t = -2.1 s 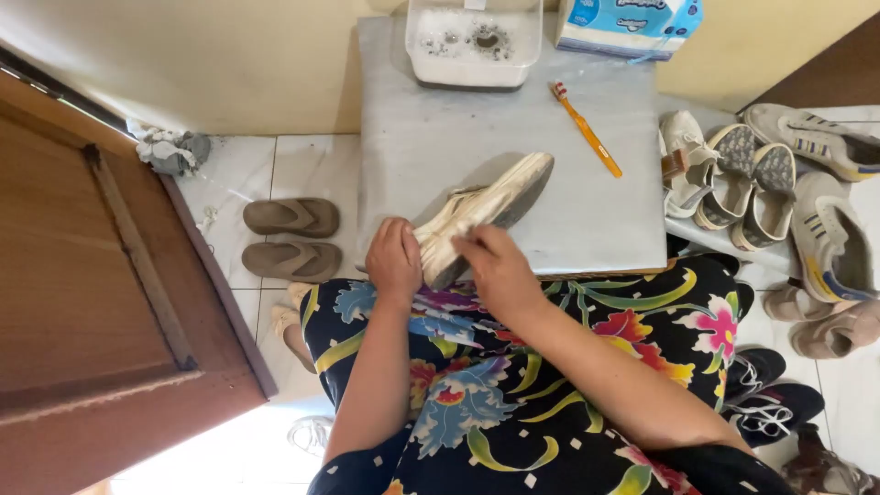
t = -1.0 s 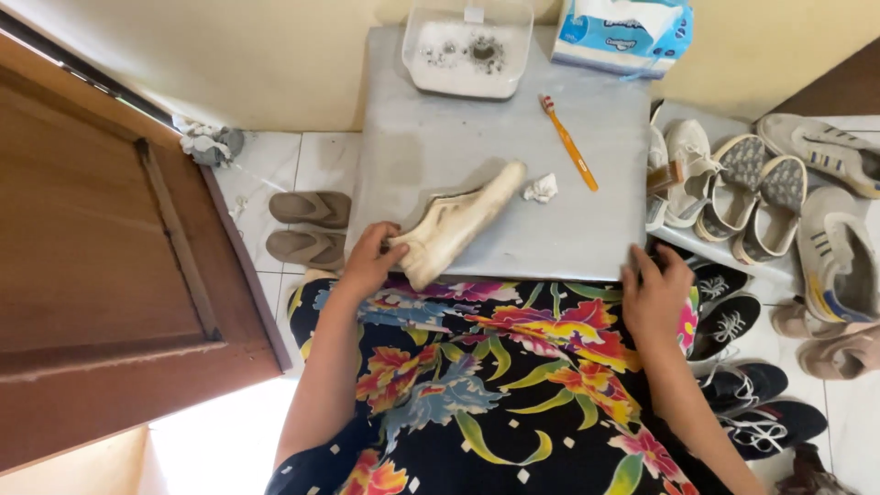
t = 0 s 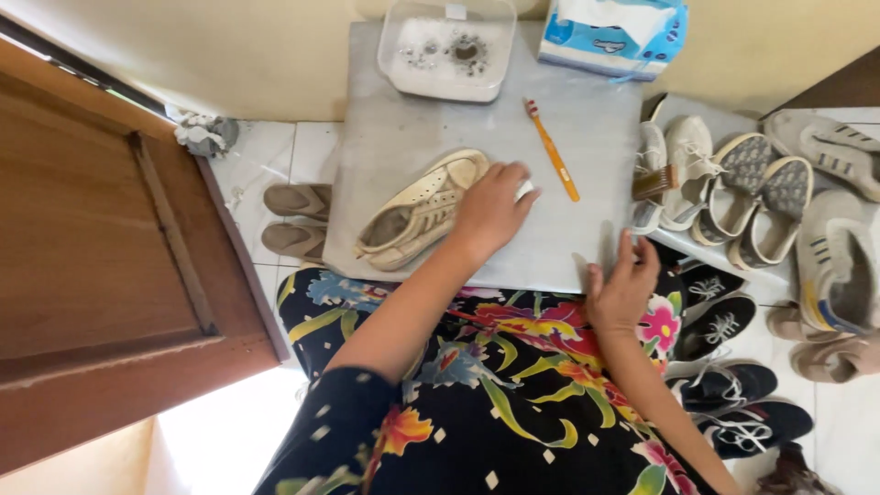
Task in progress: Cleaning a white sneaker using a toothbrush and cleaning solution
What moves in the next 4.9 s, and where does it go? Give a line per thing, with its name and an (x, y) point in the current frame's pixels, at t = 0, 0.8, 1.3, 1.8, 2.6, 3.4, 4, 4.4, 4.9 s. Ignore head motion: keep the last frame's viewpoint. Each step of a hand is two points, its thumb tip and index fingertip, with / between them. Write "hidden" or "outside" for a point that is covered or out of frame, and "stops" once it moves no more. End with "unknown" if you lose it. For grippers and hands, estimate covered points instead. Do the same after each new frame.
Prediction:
orange toothbrush: (553, 151) (557, 161) (461, 65) (453, 76) (431, 48) (390, 109) (505, 222) (480, 234) (476, 224)
left hand: (534, 197)/(526, 179) (535, 169)/(532, 164) (433, 87)/(434, 77) (444, 72)/(438, 78) (412, 70)/(413, 30) (375, 147)/(378, 132) (465, 279)/(470, 263) (391, 252)/(371, 225) (403, 264)/(352, 233)
right hand: (587, 269)/(625, 230) (603, 268)/(615, 231) (570, 253)/(595, 216) (560, 246)/(585, 216) (563, 245)/(585, 216) (556, 243)/(575, 219) (479, 247)/(468, 248) (486, 268)/(490, 237) (498, 262)/(484, 232)

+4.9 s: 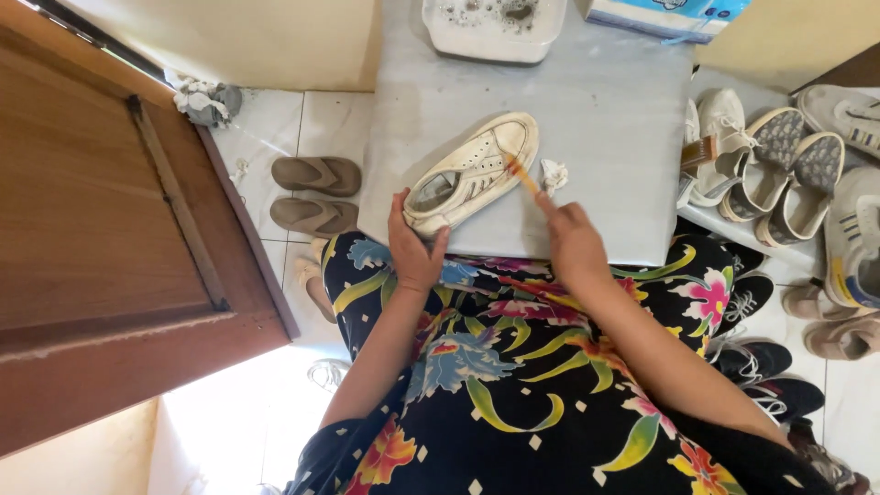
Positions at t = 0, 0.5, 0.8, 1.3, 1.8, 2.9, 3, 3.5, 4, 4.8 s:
orange toothbrush: (529, 186) (514, 211) (510, 210) (512, 209) (538, 181) (535, 189) (552, 159) (566, 144) (563, 142) (557, 139)
left hand: (450, 228)/(397, 195) (437, 230)/(400, 197) (436, 229)/(399, 196) (377, 247)/(334, 212) (362, 236)/(343, 208) (366, 229)/(362, 211) stops
right hand: (554, 226)/(539, 194) (538, 238)/(516, 212) (536, 238)/(514, 214) (541, 236)/(519, 214) (568, 216)/(546, 190) (565, 216)/(539, 194) (581, 195)/(561, 169) (598, 159)/(574, 151) (587, 160)/(565, 148) (580, 165)/(559, 146)

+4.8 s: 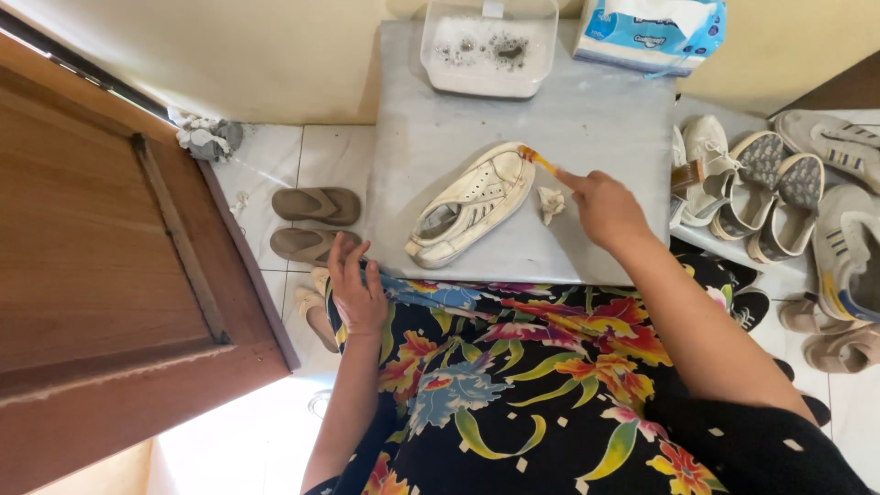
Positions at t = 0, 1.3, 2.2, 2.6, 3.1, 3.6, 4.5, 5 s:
orange toothbrush: (555, 170) (543, 197) (550, 200) (538, 204) (536, 209) (544, 212) (524, 231) (499, 257)
left hand: (372, 260)/(370, 243) (436, 274)/(421, 230) (447, 245)/(401, 210) (450, 245)/(403, 211) (451, 246)/(403, 213) (455, 249)/(406, 220) (463, 250)/(414, 229) (462, 249)/(415, 228)
right hand: (578, 195)/(558, 177) (571, 215)/(549, 203) (572, 223)/(556, 208) (563, 226)/(545, 210) (559, 234)/(540, 214) (563, 244)/(546, 215) (545, 270)/(529, 236) (517, 289)/(503, 286)

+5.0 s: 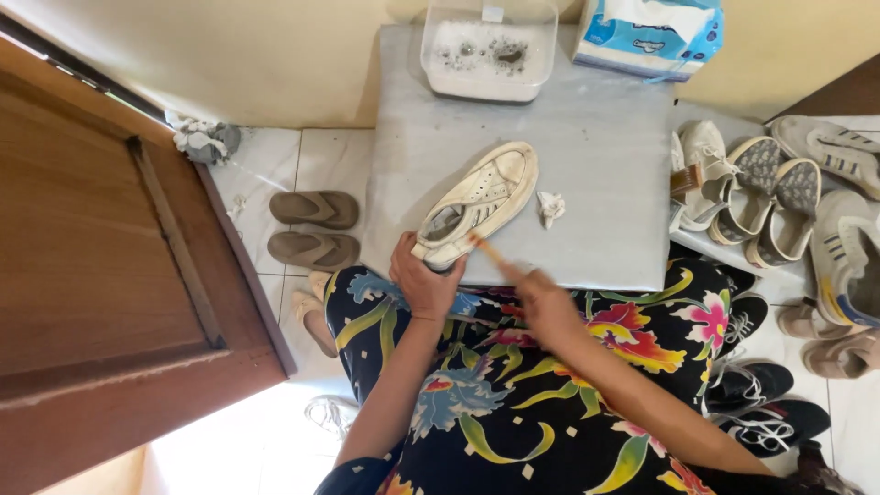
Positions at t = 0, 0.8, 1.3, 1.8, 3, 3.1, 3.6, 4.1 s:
orange toothbrush: (502, 263) (538, 74) (487, 81) (485, 66) (539, 234) (539, 236) (559, 204) (565, 191)
right hand: (520, 294)/(507, 292) (554, 95)/(550, 68) (495, 86)/(490, 77) (501, 66)/(497, 63) (566, 268)/(543, 239) (566, 267)/(543, 240) (581, 227)/(564, 214) (594, 210)/(572, 199)

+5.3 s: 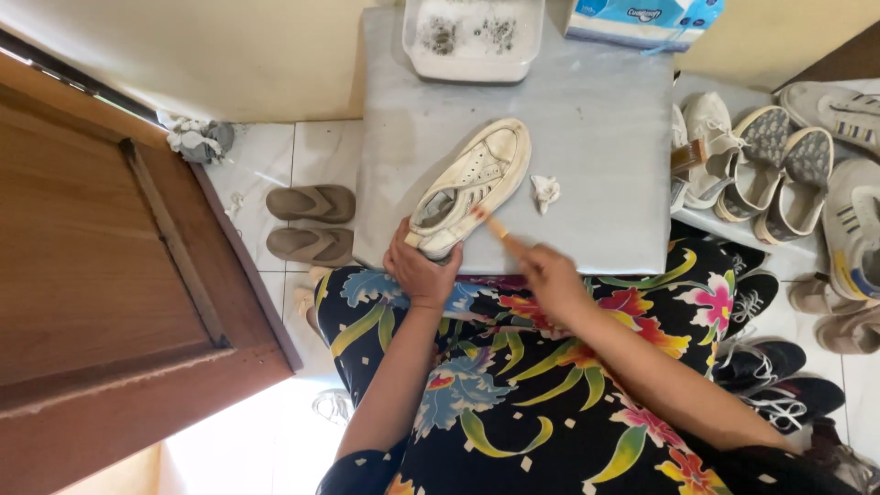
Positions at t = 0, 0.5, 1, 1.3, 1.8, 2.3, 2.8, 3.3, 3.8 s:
orange toothbrush: (505, 237) (478, 250) (519, 215) (526, 220) (498, 249) (541, 209) (545, 190) (517, 223) (592, 143)
left hand: (460, 244)/(407, 218) (464, 244)/(408, 219) (462, 244)/(412, 221) (462, 245)/(412, 221) (464, 243)/(411, 219) (465, 245)/(412, 220) (466, 245)/(414, 220) (462, 238)/(408, 213) (468, 212)/(450, 200)
right hand: (521, 266)/(510, 255) (498, 285)/(484, 265) (530, 247)/(521, 223) (540, 255)/(536, 253) (519, 280)/(508, 278) (562, 237)/(550, 223) (567, 225)/(549, 204) (548, 250)/(532, 241) (600, 178)/(598, 143)

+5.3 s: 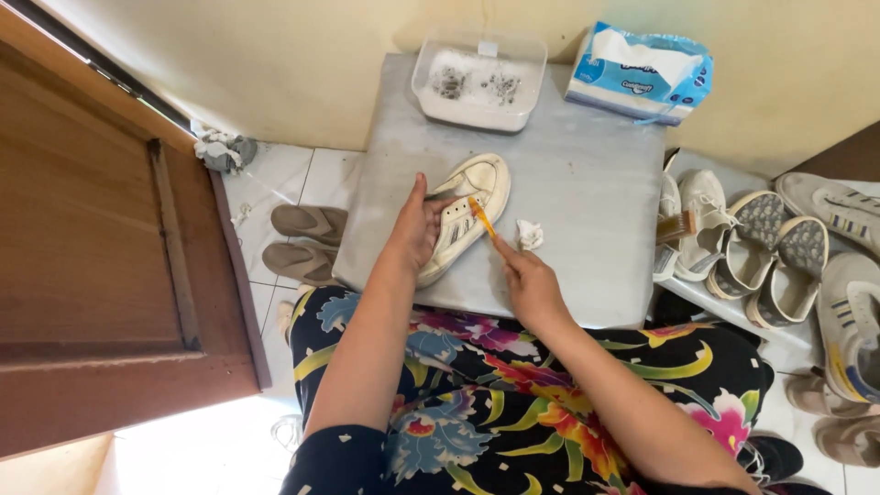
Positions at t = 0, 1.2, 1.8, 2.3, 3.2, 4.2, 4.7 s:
orange toothbrush: (491, 231) (499, 222) (474, 239) (495, 219) (481, 233) (489, 225) (470, 237)
right hand: (508, 272)/(493, 240) (518, 256)/(505, 228) (492, 286)/(477, 249) (513, 258)/(498, 226) (499, 270)/(482, 241) (506, 266)/(493, 232) (487, 285)/(474, 247)

